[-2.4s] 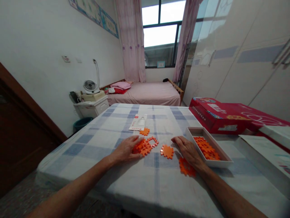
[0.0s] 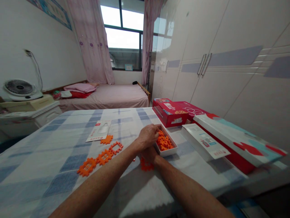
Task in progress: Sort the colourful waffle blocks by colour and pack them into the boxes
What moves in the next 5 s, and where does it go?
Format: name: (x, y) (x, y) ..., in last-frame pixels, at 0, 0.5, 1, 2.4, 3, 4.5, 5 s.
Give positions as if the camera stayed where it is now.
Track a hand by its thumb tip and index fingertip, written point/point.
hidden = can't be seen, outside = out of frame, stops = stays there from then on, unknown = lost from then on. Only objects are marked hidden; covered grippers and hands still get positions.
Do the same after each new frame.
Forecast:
white cardboard box tray: (165, 141) (165, 141) (165, 141) (156, 141) stops
orange window waffle block: (105, 157) (105, 157) (105, 157) (102, 156) (131, 141) hidden hidden
left hand: (156, 133)/(159, 134) (158, 133)/(161, 130) (144, 134)/(144, 130) (102, 162)/(106, 155) (131, 148)/(133, 137) outside (97, 168)/(96, 168)

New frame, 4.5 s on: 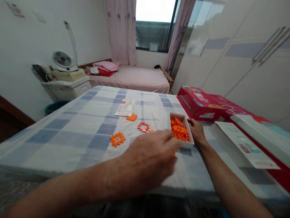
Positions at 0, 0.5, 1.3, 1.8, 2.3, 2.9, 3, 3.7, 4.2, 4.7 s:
solid orange waffle block: (132, 117) (132, 117) (132, 117) (132, 117) (132, 117) (134, 117) (134, 117) (151, 118) (182, 134) (179, 135)
orange open-frame waffle block: (144, 127) (144, 127) (147, 125) (185, 124) (183, 123) hidden hidden hidden hidden hidden
orange window waffle block: (118, 139) (123, 136) (142, 123) (183, 125) (183, 129) hidden hidden hidden hidden hidden
left hand: (153, 198)/(153, 187) (126, 139)/(124, 138) (150, 128)/(148, 124) (189, 128)/(186, 120) (187, 130)/(187, 129) (138, 121)/(137, 121) (135, 123)/(137, 120) (153, 123)/(158, 112) (187, 135)/(187, 129) (172, 145)/(170, 142)

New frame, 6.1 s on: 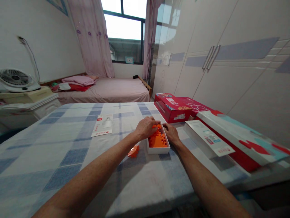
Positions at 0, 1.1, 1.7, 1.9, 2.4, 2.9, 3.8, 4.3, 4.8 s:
white cardboard box tray: (158, 138) (158, 137) (158, 138) (158, 138) (157, 136) (159, 137) (161, 144) (157, 143) (167, 146)
white printed box lid: (103, 125) (103, 125) (103, 125) (103, 125) (103, 125) (101, 126) (156, 129) (158, 136) (169, 139)
solid orange waffle block: (133, 151) (131, 143) (156, 131) (157, 131) (155, 130) (155, 130) hidden hidden hidden
left hand: (156, 127)/(157, 127) (133, 148)/(134, 138) (160, 134)/(160, 127) (163, 133)/(161, 130) (121, 123)/(115, 120) (111, 129)/(106, 125) (162, 135)/(156, 119) (154, 134)/(148, 128) (169, 146)/(167, 131)
right hand: (162, 128)/(160, 127) (163, 127)/(160, 127) (162, 128)/(160, 127) (162, 128)/(160, 127) (162, 127)/(160, 127) (163, 128)/(160, 127) (166, 123)/(162, 125) (163, 124)/(161, 124) (172, 136)/(168, 132)

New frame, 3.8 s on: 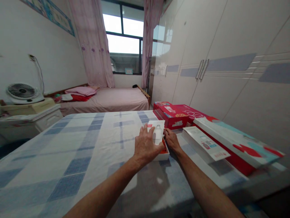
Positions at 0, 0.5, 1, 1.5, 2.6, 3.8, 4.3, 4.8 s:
white cardboard box tray: (161, 151) (157, 151) (167, 153) (184, 156) (184, 152) (181, 152) (182, 155) (182, 155)
white printed box lid: (155, 136) (157, 143) (167, 146) (186, 147) (186, 144) (183, 144) (186, 147) (186, 147)
left hand: (161, 142)/(155, 127) (154, 141)/(148, 136) (168, 152)/(166, 137) unknown
right hand: (164, 130)/(161, 132) (162, 131)/(160, 131) (170, 142)/(167, 139) (179, 148)/(184, 134) (182, 155)/(179, 141) (178, 153)/(176, 140) (199, 139)/(202, 133) (197, 137)/(197, 131)

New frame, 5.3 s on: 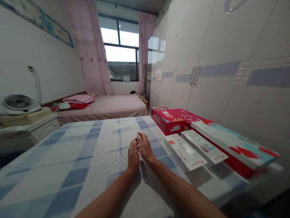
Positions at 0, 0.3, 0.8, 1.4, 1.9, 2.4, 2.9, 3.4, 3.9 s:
right hand: (139, 136)/(137, 134) (138, 139)/(135, 138) (138, 139)/(135, 143) stops

